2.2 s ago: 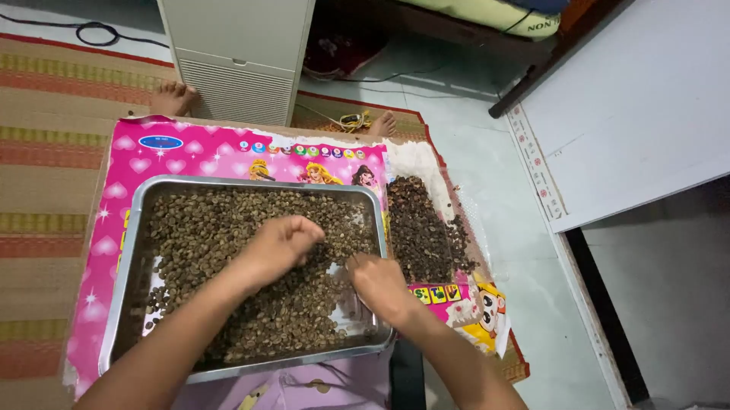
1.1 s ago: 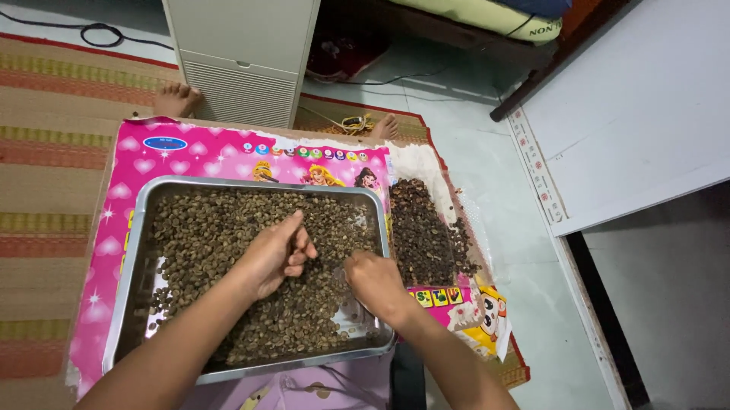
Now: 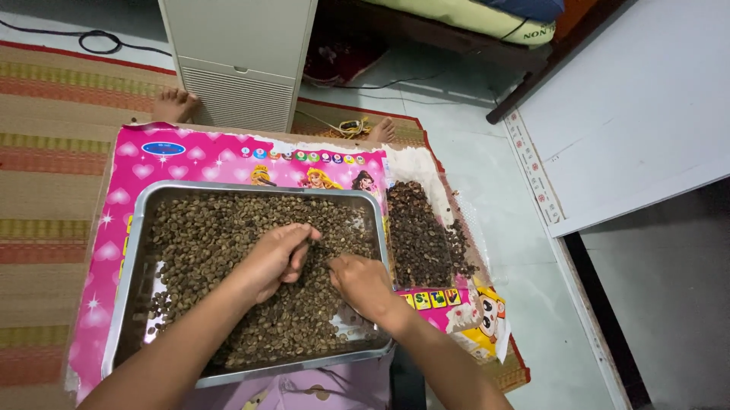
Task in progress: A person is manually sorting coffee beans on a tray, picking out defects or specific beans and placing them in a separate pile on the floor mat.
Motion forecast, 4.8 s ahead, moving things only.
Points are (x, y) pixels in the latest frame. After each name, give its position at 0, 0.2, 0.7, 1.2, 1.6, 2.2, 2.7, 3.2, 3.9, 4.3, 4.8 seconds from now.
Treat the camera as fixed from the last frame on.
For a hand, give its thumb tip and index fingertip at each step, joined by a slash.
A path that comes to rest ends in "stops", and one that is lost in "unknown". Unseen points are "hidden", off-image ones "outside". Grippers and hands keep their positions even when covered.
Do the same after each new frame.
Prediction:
left hand: (305, 226)/(317, 237) (303, 227)/(316, 238) (344, 294)/(354, 292) (320, 253)/(331, 248) (332, 300)/(320, 300) (316, 303)/(315, 305) (307, 260)/(309, 256) stops
right hand: (333, 269)/(339, 271) (337, 277)/(337, 271) (325, 264)/(309, 257) (406, 242)/(403, 234) (357, 279)/(341, 265) (348, 271)/(344, 268) (343, 264)/(342, 258) (336, 272)/(331, 268) (332, 277)/(335, 273) (353, 255)/(339, 247) (330, 271)/(333, 270)

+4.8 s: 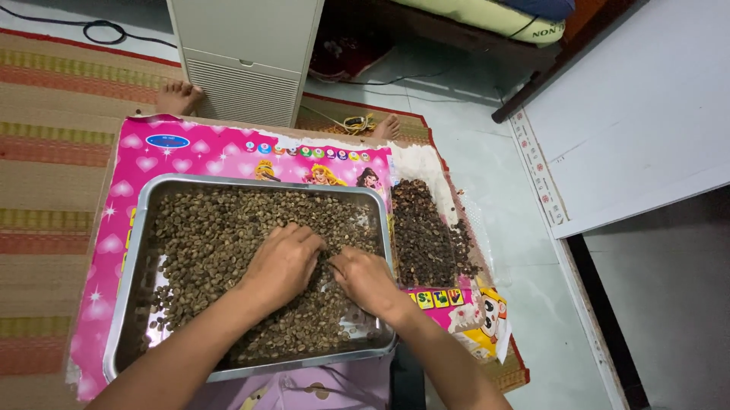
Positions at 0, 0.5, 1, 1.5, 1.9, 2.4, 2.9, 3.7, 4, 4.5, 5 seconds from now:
left hand: (315, 252)/(317, 250) (314, 255)/(315, 253) (326, 271)/(324, 270) (317, 251)/(322, 246) (303, 217)/(312, 228) (302, 219)/(312, 227) (302, 218)/(312, 227) (301, 222)/(311, 229) (307, 220)/(322, 229) (310, 232)/(323, 241) (304, 234)/(310, 233)
right hand: (336, 270)/(339, 269) (332, 272)/(338, 265) (355, 255)/(348, 255) (341, 271)/(342, 274) (360, 255)/(350, 250) (330, 287)/(332, 283) (355, 259)/(344, 248) (327, 281)/(334, 276) (328, 250)/(325, 247) (415, 232)/(403, 221) (326, 322)/(313, 302)

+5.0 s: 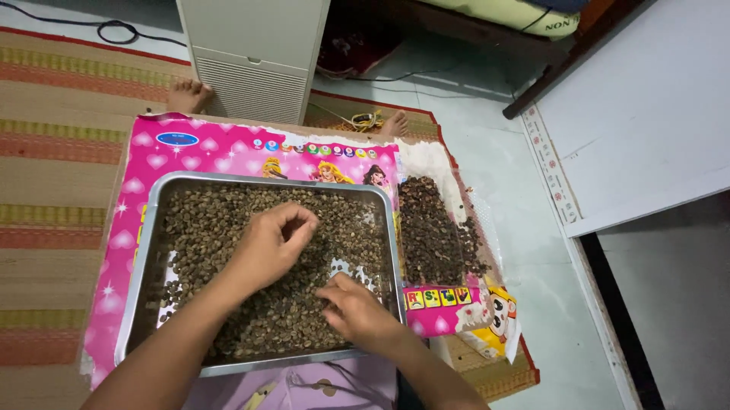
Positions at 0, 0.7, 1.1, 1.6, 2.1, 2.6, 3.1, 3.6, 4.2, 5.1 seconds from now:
left hand: (308, 229)/(314, 227) (309, 301)/(313, 299) (260, 279)/(267, 270) (197, 299)/(206, 272) (197, 312)/(208, 299) (198, 311)/(207, 296) (252, 303)/(275, 294) (227, 302)/(235, 283) (186, 299)/(209, 293) (208, 298)/(218, 316)
right hand: (330, 315)/(317, 296) (365, 288)/(357, 279) (364, 285)/(349, 277) (340, 291)/(330, 279) (307, 304)/(305, 284) (326, 292)/(320, 283) (350, 276)/(346, 272) (341, 286)/(329, 282) (334, 292)/(325, 290) (309, 305)/(302, 296)

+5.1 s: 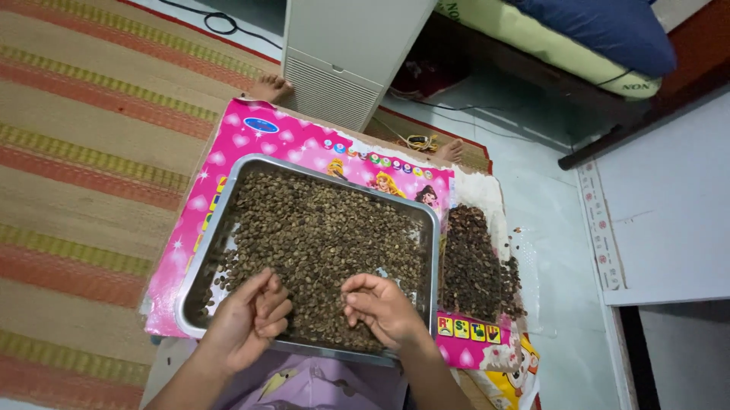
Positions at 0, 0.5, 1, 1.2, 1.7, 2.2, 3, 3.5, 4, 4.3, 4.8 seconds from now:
small handful of dark coffee beans: hidden (294, 312) (298, 314) (306, 320) hidden hidden (330, 299) hidden hidden hidden hidden
left hand: (265, 271)/(270, 289) (286, 279)/(301, 286) (292, 283)/(310, 290) (297, 290)/(326, 290) (255, 267)/(253, 299) (252, 257)/(245, 288) (321, 271)/(352, 267) (406, 191)/(382, 205) (213, 279)/(223, 263) (244, 292)/(253, 283) (247, 295)/(255, 282)
right hand: (350, 299)/(345, 290) (386, 279)/(358, 278) (388, 308)/(371, 270) (383, 313)/(362, 278) (361, 247)/(353, 238) (354, 245)/(349, 235) (409, 268)/(391, 253) (365, 303)/(357, 292) (385, 302)/(381, 289) (358, 289)/(351, 287) (377, 264)/(376, 257)

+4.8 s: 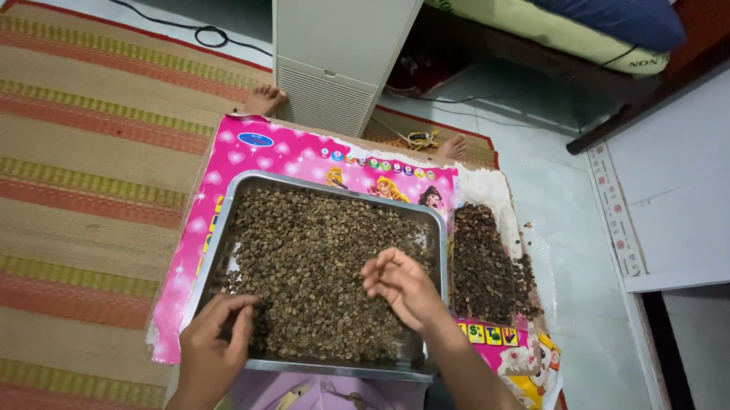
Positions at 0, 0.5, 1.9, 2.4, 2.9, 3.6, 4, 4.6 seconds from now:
left hand: (247, 315)/(255, 302) (249, 316)/(253, 303) (224, 313)/(230, 300) (227, 313)/(232, 300) (253, 302)/(261, 285) (258, 290)/(267, 282) (259, 280)/(268, 281) (270, 289)/(269, 296)
right hand: (380, 273)/(378, 265) (355, 249)/(353, 248) (320, 288)/(318, 291) (316, 289)/(311, 282) (347, 277)/(336, 276) (296, 290)/(297, 292) (351, 285)/(348, 279) (345, 307)/(339, 295)

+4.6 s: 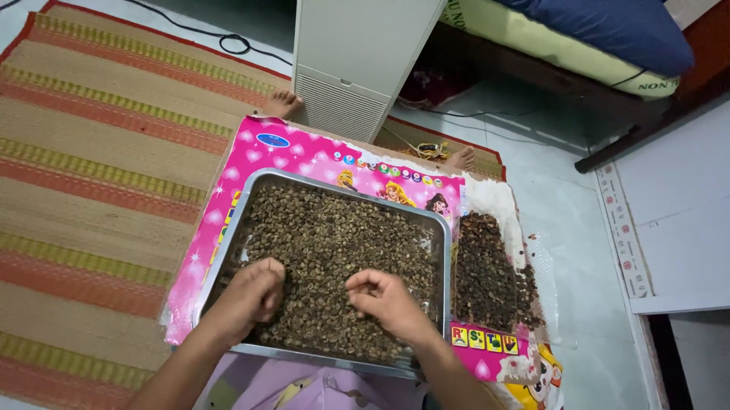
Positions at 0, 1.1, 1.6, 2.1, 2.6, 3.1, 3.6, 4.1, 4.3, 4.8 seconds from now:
greenish-brown coffee beans: (333, 271) (333, 271) (333, 271) (333, 271) (333, 271) (336, 271) (343, 270) (349, 267) stops
left hand: (281, 279)/(280, 286) (350, 295)/(390, 288) (265, 286)/(275, 277) (264, 289)/(272, 282) (256, 278)/(261, 251) (312, 195)/(290, 186) (347, 255)/(345, 257) (309, 222)/(312, 215) (304, 234)/(309, 228) (301, 240)/(304, 232)
right hand: (351, 301)/(346, 289) (384, 289)/(360, 279) (487, 269)/(484, 251) (401, 229)/(393, 216) (381, 315)/(370, 302) (386, 228)/(360, 201) (413, 268)/(376, 254) (429, 289)/(422, 274) (434, 284)/(428, 273) (424, 292)/(419, 284)

